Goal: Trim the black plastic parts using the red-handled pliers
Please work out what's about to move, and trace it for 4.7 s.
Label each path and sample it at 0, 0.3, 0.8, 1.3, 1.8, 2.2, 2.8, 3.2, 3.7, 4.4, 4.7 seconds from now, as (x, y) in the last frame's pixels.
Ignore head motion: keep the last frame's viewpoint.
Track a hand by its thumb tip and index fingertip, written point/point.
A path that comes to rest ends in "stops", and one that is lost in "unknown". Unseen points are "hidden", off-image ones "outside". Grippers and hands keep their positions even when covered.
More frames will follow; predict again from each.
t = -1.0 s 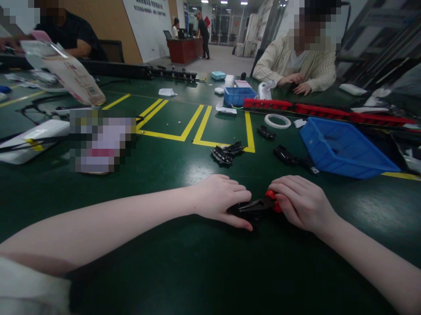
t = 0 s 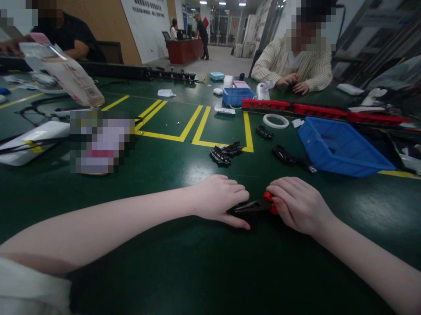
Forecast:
left hand: (248, 232)/(237, 204) (248, 232)/(237, 206) (249, 232)/(238, 205) (250, 232)/(239, 205) (249, 233)/(238, 206) (250, 231)/(238, 205) (251, 231)/(239, 205) (250, 229)/(238, 203) (251, 222)/(237, 200) stops

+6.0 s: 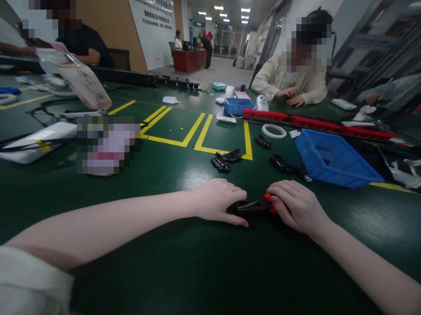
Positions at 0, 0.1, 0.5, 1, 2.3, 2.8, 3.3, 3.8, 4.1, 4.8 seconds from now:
red-handled needle-nose pliers: (267, 204) (268, 204) (260, 185) (198, 179) (265, 202) stops
left hand: (247, 228)/(238, 206) (248, 229)/(237, 207) (245, 225)/(250, 201) (243, 216)/(250, 195) (250, 227)/(249, 207) (252, 227)/(246, 209) (251, 231)/(248, 208) (253, 231)/(247, 210) stops
right hand: (272, 196)/(268, 197) (274, 196)/(268, 196) (247, 190)/(259, 184) (196, 188)/(203, 179) (262, 193)/(263, 196) (264, 193)/(265, 196) (263, 195)/(266, 200) (263, 196)/(265, 201) stops

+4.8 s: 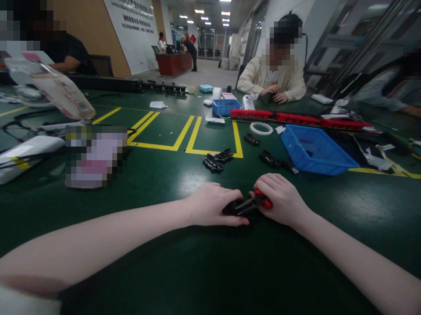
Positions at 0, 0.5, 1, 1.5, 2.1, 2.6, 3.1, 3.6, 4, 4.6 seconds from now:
red-handled needle-nose pliers: (259, 199) (258, 202) (260, 199) (264, 198) (259, 217) (263, 213) (252, 197) (257, 207) (257, 214) (258, 217)
black plastic part: (234, 208) (234, 208) (234, 209) (236, 207) (238, 204) (238, 204) (239, 211) (240, 219) (241, 223) (239, 225)
left hand: (248, 225)/(238, 206) (248, 226)/(238, 207) (248, 227)/(239, 211) (245, 222)/(244, 200) (285, 239)/(278, 236) (282, 233)/(275, 249) (269, 217)/(270, 217) (261, 224)/(265, 222) (263, 233)/(265, 218) (258, 230)/(258, 219)
right hand: (253, 193)/(256, 194) (253, 193)/(257, 198) (254, 191)/(257, 192) (255, 192)/(262, 197) (252, 225)/(250, 198) (252, 262)/(252, 208) (255, 225)/(258, 178) (267, 220)/(262, 189) (264, 219)/(259, 196) (262, 219)/(264, 196)

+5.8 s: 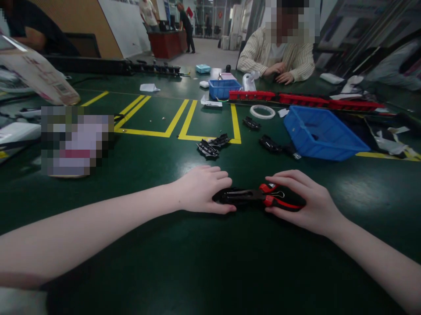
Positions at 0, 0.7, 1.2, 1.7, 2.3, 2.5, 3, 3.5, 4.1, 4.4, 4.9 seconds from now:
red-handled needle-nose pliers: (266, 195) (264, 198) (263, 199) (261, 202) (266, 197) (266, 200) (270, 202) stops
left hand: (234, 210)/(224, 194) (234, 211)/(223, 194) (236, 210)/(223, 194) (234, 214)/(225, 195) (235, 216)/(222, 198) (236, 218)/(221, 199) (238, 216)/(224, 196) (239, 230)/(222, 197) (240, 226)/(223, 197) (242, 222)/(225, 195) (241, 221)/(225, 196)
right hand: (269, 205)/(266, 181) (269, 209)/(263, 185) (268, 211)/(264, 189) (265, 214)/(262, 191) (269, 208)/(266, 190) (269, 211)/(265, 193) (273, 212)/(268, 193) (273, 212)/(267, 195) (272, 214)/(267, 196) (275, 216)/(269, 195) (273, 213)/(268, 189)

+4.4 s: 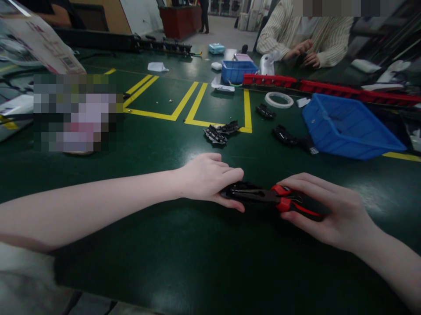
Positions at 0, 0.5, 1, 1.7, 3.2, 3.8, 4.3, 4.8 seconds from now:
red-handled needle-nose pliers: (281, 198) (279, 196) (280, 194) (277, 191) (282, 190) (280, 188) (281, 189) (276, 192)
black plastic part: (236, 192) (232, 190) (233, 188) (234, 184) (234, 181) (229, 179) stops
left hand: (246, 214)/(230, 184) (245, 213)/(229, 185) (245, 210)/(229, 184) (246, 203)/(229, 183) (241, 196)/(242, 175) (233, 193)/(242, 178) stops
right hand: (283, 212)/(278, 188) (281, 208)/(279, 182) (282, 206)/(280, 184) (276, 206)/(275, 183) (280, 199)/(285, 177) (281, 198)/(283, 174) (279, 199)/(281, 178) (276, 203)/(274, 180)

